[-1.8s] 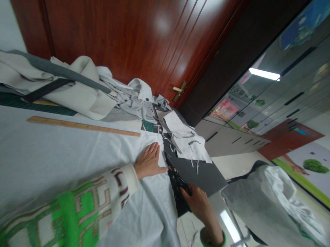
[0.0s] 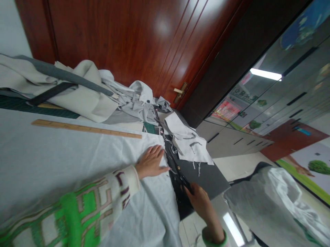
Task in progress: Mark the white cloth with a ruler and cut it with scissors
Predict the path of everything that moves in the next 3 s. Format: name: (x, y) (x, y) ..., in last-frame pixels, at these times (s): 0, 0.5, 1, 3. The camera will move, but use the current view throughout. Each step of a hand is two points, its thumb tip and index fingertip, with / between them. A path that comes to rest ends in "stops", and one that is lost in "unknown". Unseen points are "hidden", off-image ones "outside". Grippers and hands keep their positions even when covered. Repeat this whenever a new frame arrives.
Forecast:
black scissors: (179, 174) (179, 175) (176, 170) (189, 150)
left hand: (168, 166)/(164, 150) (164, 160)/(163, 149) (164, 160)/(162, 148) (128, 232)/(137, 174)
right hand: (184, 185)/(188, 194) (184, 187)/(188, 193) (179, 179)/(182, 185) (194, 157)/(196, 163)

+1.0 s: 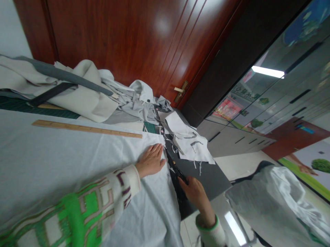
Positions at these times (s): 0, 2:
black scissors: (177, 169) (190, 149)
left hand: (165, 159)/(163, 147) (129, 231)/(137, 174)
right hand: (180, 178)/(183, 185) (195, 157)/(197, 162)

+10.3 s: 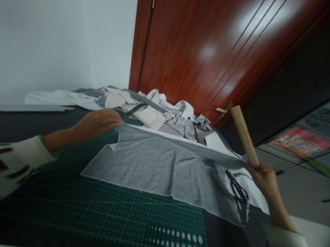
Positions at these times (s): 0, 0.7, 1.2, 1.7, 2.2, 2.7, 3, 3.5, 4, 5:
wooden ruler: (247, 181) (267, 182) (245, 188) (238, 178) (197, 162) (155, 181) (138, 176) (129, 177) (132, 180) (123, 126)
large white cloth with grey reverse: (168, 165) (170, 173) (170, 176) (170, 177) (169, 173) (169, 173) (169, 173) (169, 173) (169, 173) (165, 172)
left hand: (120, 123)/(123, 123) (89, 161)/(103, 163) (86, 174)/(106, 178) (83, 174)/(100, 181) (83, 176)/(96, 176) (87, 171)/(95, 165) (92, 159)/(98, 154) (100, 171)/(108, 165) (108, 181)/(118, 170) (125, 139)/(111, 141)

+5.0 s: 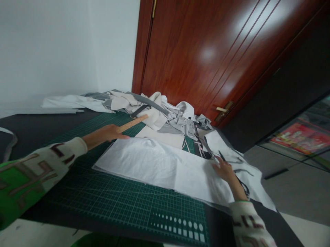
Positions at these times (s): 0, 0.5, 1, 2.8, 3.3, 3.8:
wooden ruler: (128, 126) (124, 125) (164, 113) hidden (140, 141) (176, 100)
large white cloth with grey reverse: (168, 168) (169, 168) (173, 173) hidden (149, 186) (149, 184)
left hand: (130, 137)/(118, 139) (119, 136)/(114, 139) (153, 132)/(154, 135) unknown
right hand: (214, 164)/(215, 158) (226, 164)/(226, 164) (228, 166)/(225, 168) unknown

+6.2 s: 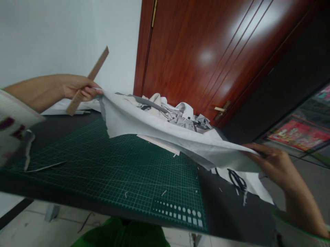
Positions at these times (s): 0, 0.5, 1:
wooden ruler: hidden (92, 114) (141, 133)
large white cloth with grey reverse: (168, 134) (148, 173) (153, 177)
right hand: (243, 152)/(239, 150) (212, 205)/(206, 197) (201, 170)/(201, 168)

